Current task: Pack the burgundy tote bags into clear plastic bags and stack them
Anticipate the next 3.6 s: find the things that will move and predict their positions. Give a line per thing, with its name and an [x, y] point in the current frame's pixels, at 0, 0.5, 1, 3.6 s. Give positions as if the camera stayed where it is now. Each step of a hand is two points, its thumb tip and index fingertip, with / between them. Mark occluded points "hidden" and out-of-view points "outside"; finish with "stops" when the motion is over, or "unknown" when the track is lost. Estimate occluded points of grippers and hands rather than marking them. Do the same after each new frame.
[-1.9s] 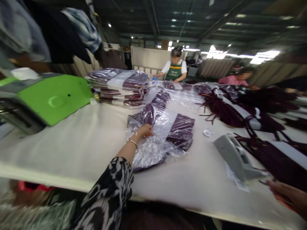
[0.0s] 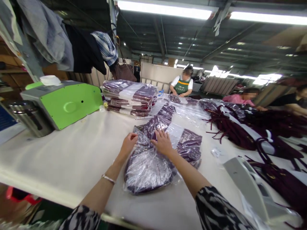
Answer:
burgundy tote in clear plastic bag: [162, 153] [161, 152] [163, 150] [124, 95]
left hand: [139, 136]/[137, 137] [138, 134]/[134, 137] [147, 131]/[145, 132] [117, 100]/[125, 95]
right hand: [152, 140]/[156, 131] [178, 141]/[178, 135] [185, 149]/[183, 145] [159, 107]/[161, 107]

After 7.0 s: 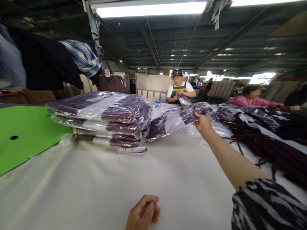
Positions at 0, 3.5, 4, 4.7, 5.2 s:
burgundy tote in clear plastic bag: [175, 121] [107, 101] stops
right hand: [194, 115]/[196, 112] [95, 174]/[102, 168] unknown

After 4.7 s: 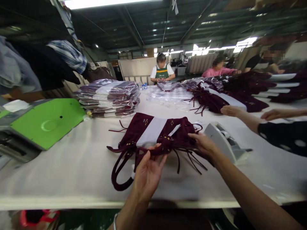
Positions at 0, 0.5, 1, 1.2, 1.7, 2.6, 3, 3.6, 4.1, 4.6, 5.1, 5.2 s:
burgundy tote with white paper band: [153, 132] [159, 141] stops
left hand: [151, 151]/[153, 149] outside/[149, 212] outside/[189, 214] outside [173, 137]/[175, 131] [165, 127]/[167, 130] [163, 125]/[165, 128] [164, 133]/[164, 131] [163, 135]/[165, 132] [155, 140]/[158, 136] [123, 219]/[143, 209] [123, 221]/[143, 205]
right hand: [186, 135]/[188, 132] [200, 146]/[204, 137] [178, 141]/[180, 137] [178, 143]/[179, 138] [183, 139]/[184, 137] [170, 131]/[173, 127] [169, 131]/[168, 128] [179, 134]/[179, 133] [175, 141]/[176, 138] [184, 141]/[183, 136] [201, 194]/[177, 176] [196, 200]/[176, 192]

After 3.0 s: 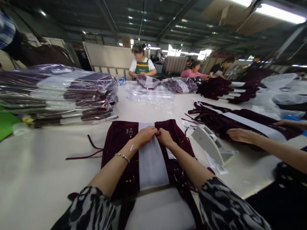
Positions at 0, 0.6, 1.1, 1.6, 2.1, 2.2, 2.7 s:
left hand: [154, 133]/[156, 136] [153, 141]/[154, 139] [154, 145]/[156, 141] [145, 154]/[149, 149] outside outside outside
right hand: [159, 138]/[158, 135] [171, 142]/[171, 141] [168, 151]/[169, 147] [178, 149]/[175, 143] [209, 219]/[181, 204] [203, 226]/[182, 226] [212, 218]/[205, 221]

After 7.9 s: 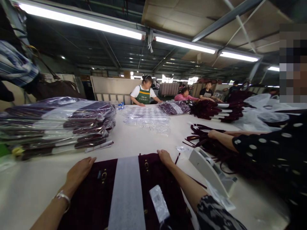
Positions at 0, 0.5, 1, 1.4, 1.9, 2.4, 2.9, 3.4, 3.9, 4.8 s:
burgundy tote with white paper band: [127, 195] [127, 189] [127, 184] [126, 190] [125, 212] [125, 212] [121, 215] [122, 209] [120, 207] [116, 207]
right hand: [158, 150]/[159, 155] [155, 151]/[156, 154] [147, 151]/[153, 154] [149, 146]/[155, 156] [150, 151]/[150, 150] [165, 147]/[164, 148] [177, 175]/[176, 174] [159, 180]/[157, 171] [166, 197]/[166, 188] [164, 189]/[167, 197]

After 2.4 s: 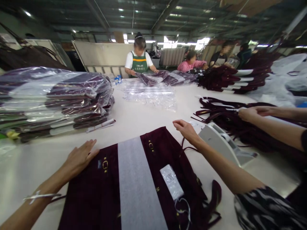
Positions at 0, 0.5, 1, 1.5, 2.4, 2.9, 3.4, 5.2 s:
burgundy tote with white paper band: [137, 185] [134, 186] [134, 184] [132, 180] [128, 179] [133, 178] [134, 176] [161, 157]
left hand: [97, 148]/[98, 139] [173, 149]/[172, 150] [168, 145]/[169, 144] [167, 146]/[166, 146] [163, 134]/[159, 132] [166, 123]/[158, 127] [165, 118]/[157, 121] [165, 150]/[163, 144]
right hand: [174, 124]/[173, 124] [187, 151]/[186, 150] [171, 159]/[167, 150] [178, 173]/[177, 163] [174, 164]/[177, 170] [177, 147]/[175, 155] [163, 144]/[159, 148] [174, 158]/[179, 154]

